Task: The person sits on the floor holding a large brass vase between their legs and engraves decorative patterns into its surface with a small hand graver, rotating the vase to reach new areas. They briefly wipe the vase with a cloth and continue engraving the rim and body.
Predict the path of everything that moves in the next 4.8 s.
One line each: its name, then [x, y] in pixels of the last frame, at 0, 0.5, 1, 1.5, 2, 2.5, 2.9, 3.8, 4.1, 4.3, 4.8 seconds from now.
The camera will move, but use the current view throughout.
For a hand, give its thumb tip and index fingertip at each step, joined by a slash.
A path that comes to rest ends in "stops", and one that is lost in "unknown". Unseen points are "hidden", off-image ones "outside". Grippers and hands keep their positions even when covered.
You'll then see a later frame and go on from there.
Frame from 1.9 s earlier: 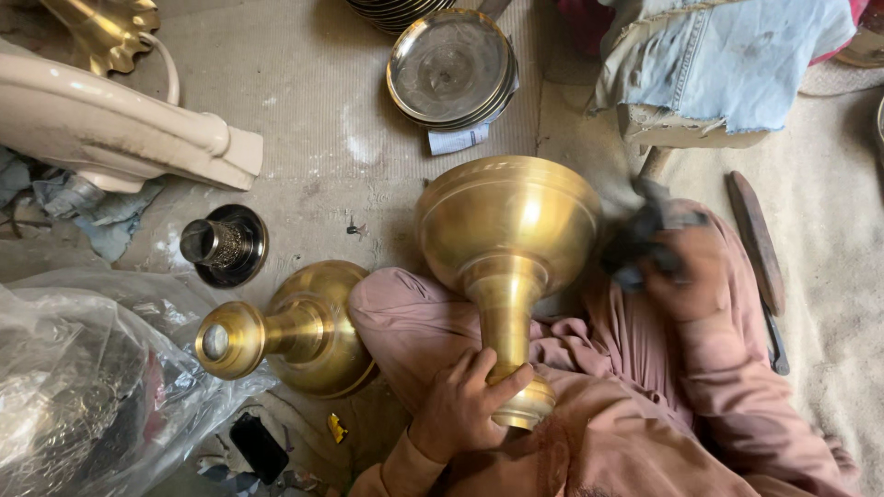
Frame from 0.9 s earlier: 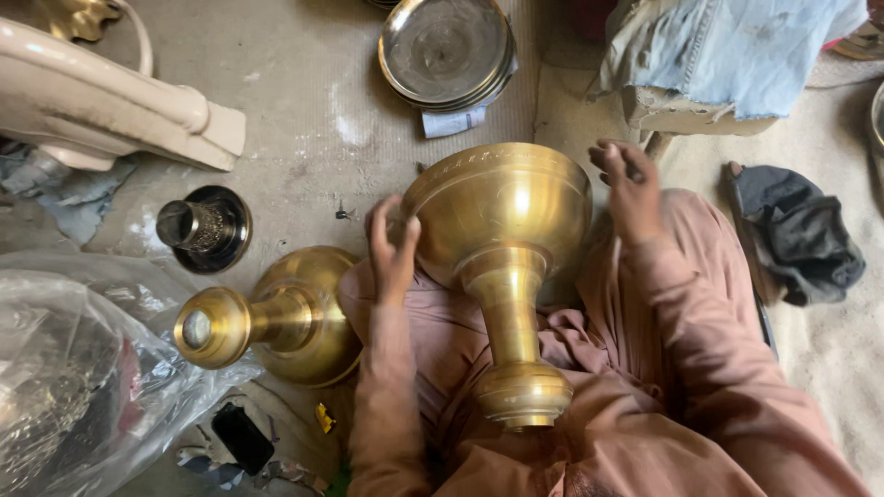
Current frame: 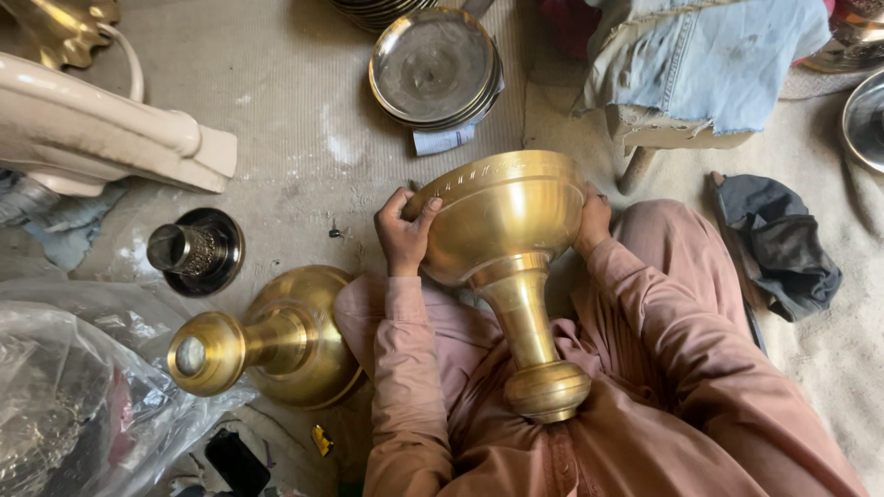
red and black hand graver: hidden hidden hidden [576, 224] [556, 221] [552, 221] [547, 219] [541, 226] [531, 235] [527, 234] [544, 233]
left hand: [440, 196]/[419, 209] [406, 222]/[410, 212] [415, 211]/[414, 220] [449, 188]/[436, 192] [449, 187]/[430, 198] [447, 188]/[432, 196] stops
right hand: [590, 163]/[574, 165] [586, 163]/[570, 173] [615, 159]/[599, 156] [558, 216]/[557, 208] [537, 209]/[542, 207] [532, 202]/[539, 208] [528, 202]/[534, 211] [515, 215]/[525, 221] [509, 221]/[518, 228] [504, 226]/[522, 232] [514, 230]/[523, 233]

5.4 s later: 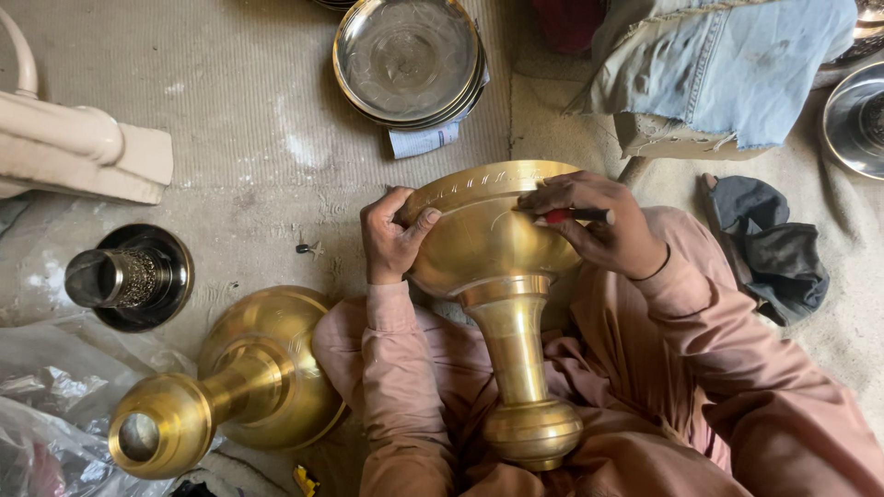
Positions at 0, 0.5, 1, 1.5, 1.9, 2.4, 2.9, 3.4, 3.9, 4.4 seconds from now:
red and black hand graver: [564, 215] [560, 198] [568, 200] [579, 206] [583, 216] [590, 221] [585, 224] [589, 221] [595, 236] [605, 254]
right hand: [547, 222]/[542, 210] [547, 215]/[535, 202] [554, 220]/[544, 204] [557, 219]/[561, 208] [557, 223]/[565, 218] [567, 230]/[572, 227] [569, 236]/[571, 226] [575, 235]/[573, 224] [572, 244]/[582, 237] [580, 252]/[589, 253]

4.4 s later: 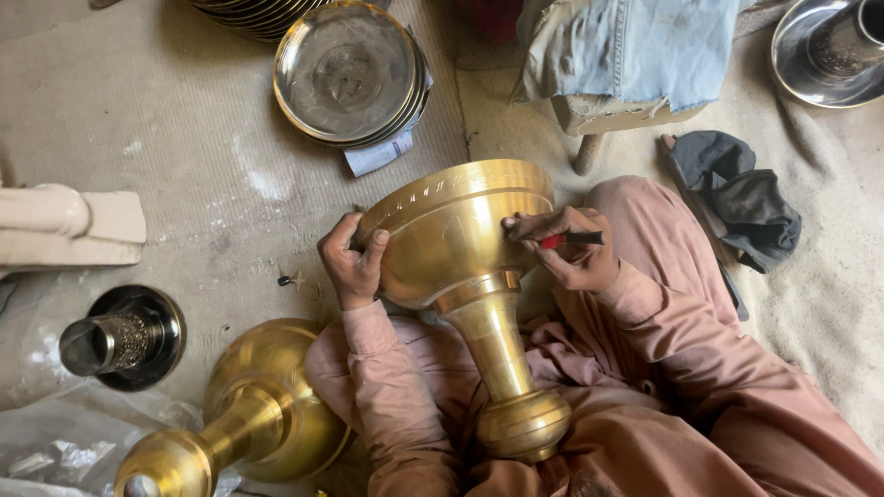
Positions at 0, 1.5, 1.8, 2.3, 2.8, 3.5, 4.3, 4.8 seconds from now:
red and black hand graver: [555, 240] [504, 242] [501, 243] [494, 247] [489, 261] [483, 268] [515, 213] [496, 205]
left hand: [386, 230]/[375, 223] [392, 242]/[378, 207] [391, 242]/[376, 206] [393, 242]/[378, 205] [391, 242]/[378, 206] [391, 241]/[377, 205] [388, 228]/[383, 194] [393, 231]/[387, 198]
right hand: [531, 242]/[540, 242] [481, 225]/[492, 231] [477, 227]/[488, 234] [466, 240]/[474, 240] [463, 254]/[471, 256] [467, 276]/[465, 263] [496, 224]/[486, 211] [485, 220]/[472, 210]

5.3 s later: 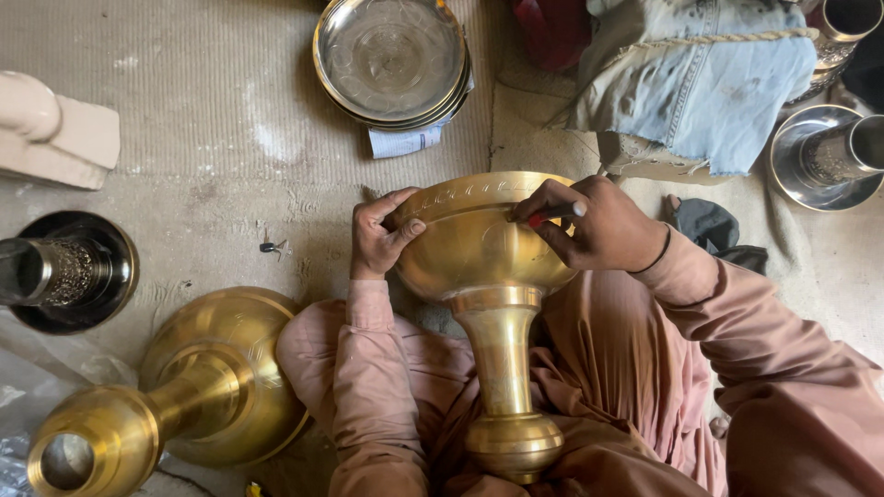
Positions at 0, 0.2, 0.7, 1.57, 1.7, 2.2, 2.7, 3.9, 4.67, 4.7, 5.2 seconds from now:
red and black hand graver: [544, 215] [545, 216] [556, 217] [577, 239] [578, 237] [583, 242] [585, 245] [613, 258] [549, 270] stops
left hand: [422, 226]/[420, 191] [422, 226]/[420, 191] [423, 225]/[420, 190] [422, 228]/[420, 192] [421, 227]/[419, 191] [421, 228]/[418, 193] [420, 227]/[416, 193] [397, 236]/[402, 227] [447, 228]/[431, 196] stops
right hand: [536, 230]/[526, 216] [537, 231]/[527, 216] [542, 233]/[534, 218] [556, 244]/[560, 231] [554, 241]/[561, 232] [559, 247]/[559, 243] [565, 253]/[569, 240] [588, 257]/[598, 250] [529, 253]/[536, 255] [527, 252]/[532, 256] [525, 246]/[530, 253]

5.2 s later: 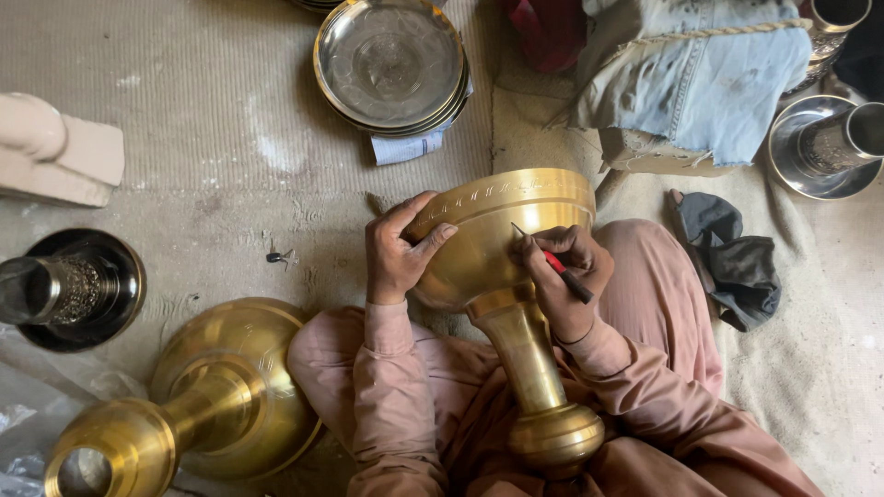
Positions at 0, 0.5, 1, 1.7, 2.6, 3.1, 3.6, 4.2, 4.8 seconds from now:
red and black hand graver: [554, 262] [547, 262] [540, 277] [533, 283] [588, 236] [564, 221] [557, 214] [568, 219] [585, 231]
right hand: [535, 241]/[540, 249] [520, 250]/[529, 255] [515, 263]/[522, 266] [510, 284]/[519, 276] [557, 239]/[561, 224] [558, 230]/[538, 220] [548, 230]/[539, 216] [554, 232]/[547, 219] [556, 238]/[558, 225]

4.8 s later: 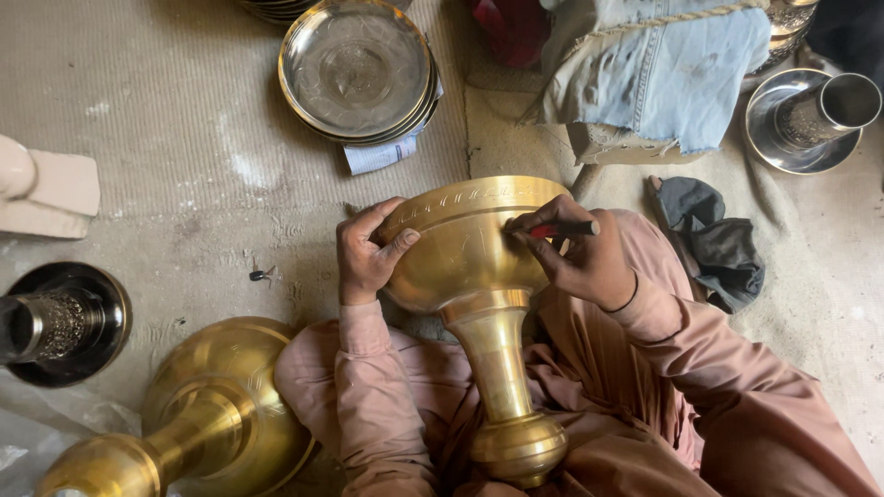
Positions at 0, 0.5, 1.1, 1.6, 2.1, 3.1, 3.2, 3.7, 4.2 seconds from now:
red and black hand graver: [550, 231] [556, 237] [562, 242] [570, 247] [576, 267] [537, 360] [543, 341] [529, 261] [524, 262]
left hand: [419, 232]/[405, 199] [418, 231]/[404, 200] [418, 232]/[405, 199] [418, 234]/[404, 201] [417, 233]/[404, 200] [419, 236]/[408, 216] [417, 234]/[405, 207] stops
right hand: [522, 239]/[523, 227] [528, 243]/[535, 240] [547, 252]/[538, 241] [541, 254]/[549, 249] [548, 264]/[558, 262] [509, 374]/[513, 365] [516, 352]/[521, 346] [505, 244]/[512, 249] [501, 249]/[506, 254]

